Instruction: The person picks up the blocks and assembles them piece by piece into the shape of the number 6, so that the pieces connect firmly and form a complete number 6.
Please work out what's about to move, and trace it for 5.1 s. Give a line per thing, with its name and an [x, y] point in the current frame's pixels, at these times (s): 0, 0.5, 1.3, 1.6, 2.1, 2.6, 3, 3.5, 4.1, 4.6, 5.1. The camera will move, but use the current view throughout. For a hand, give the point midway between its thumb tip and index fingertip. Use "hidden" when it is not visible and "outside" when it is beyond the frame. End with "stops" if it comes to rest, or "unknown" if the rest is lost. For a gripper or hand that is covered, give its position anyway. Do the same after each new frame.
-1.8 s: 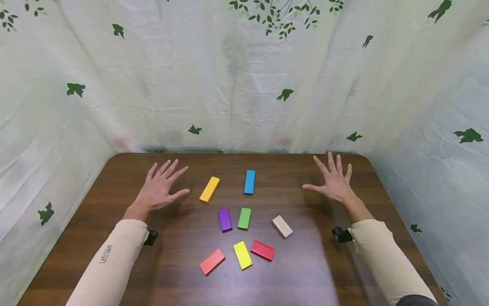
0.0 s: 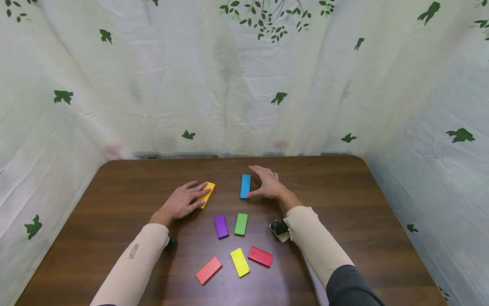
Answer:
blue block: [245, 186] [245, 186] [244, 188] [244, 188] [243, 188] [241, 188] [237, 187] [231, 182] [223, 177] [218, 176] [217, 176]

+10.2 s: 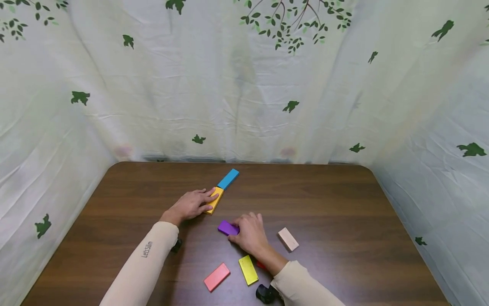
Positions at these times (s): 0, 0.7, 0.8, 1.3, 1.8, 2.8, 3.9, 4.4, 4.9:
purple block: [228, 229] [221, 224] [219, 224] [215, 221] stops
yellow block: [248, 269] [245, 266] [245, 265] [241, 262] stops
right hand: [222, 230] [215, 226] [213, 225] [209, 223] [208, 223] [208, 222] [221, 213] [235, 219] [240, 228]

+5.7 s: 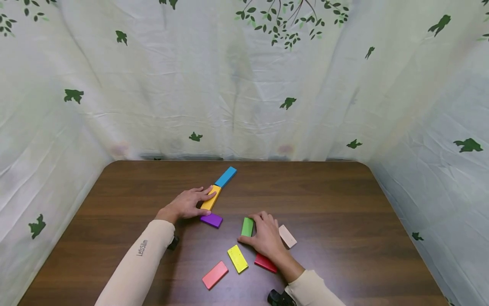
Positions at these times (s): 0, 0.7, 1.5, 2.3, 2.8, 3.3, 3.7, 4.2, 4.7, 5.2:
green block: [248, 228] [247, 228] [241, 228] [235, 227] [230, 230] [226, 230] stops
right hand: [236, 228] [235, 227] [231, 228] [228, 228] [223, 232] stops

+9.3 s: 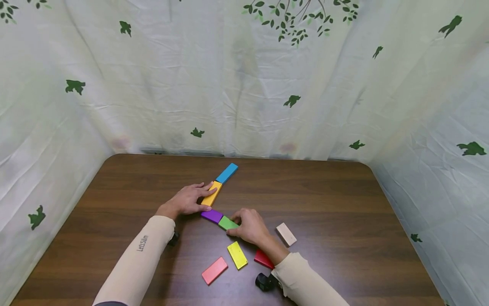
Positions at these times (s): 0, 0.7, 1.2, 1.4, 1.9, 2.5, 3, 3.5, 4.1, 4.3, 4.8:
red block: [265, 260] [265, 260] [265, 260] [267, 258] [266, 256] [257, 248] [251, 245] [246, 245] [242, 246] [240, 247] [236, 248]
yellow block: [238, 255] [238, 255] [238, 255] [238, 255] [238, 255] [238, 255] [238, 255] [235, 255] [232, 257] [230, 257] [227, 258]
right hand: [221, 226] [229, 221] [248, 247] [256, 256] [261, 260] [250, 252] [243, 248] [238, 248] [236, 252] [235, 253] [231, 250]

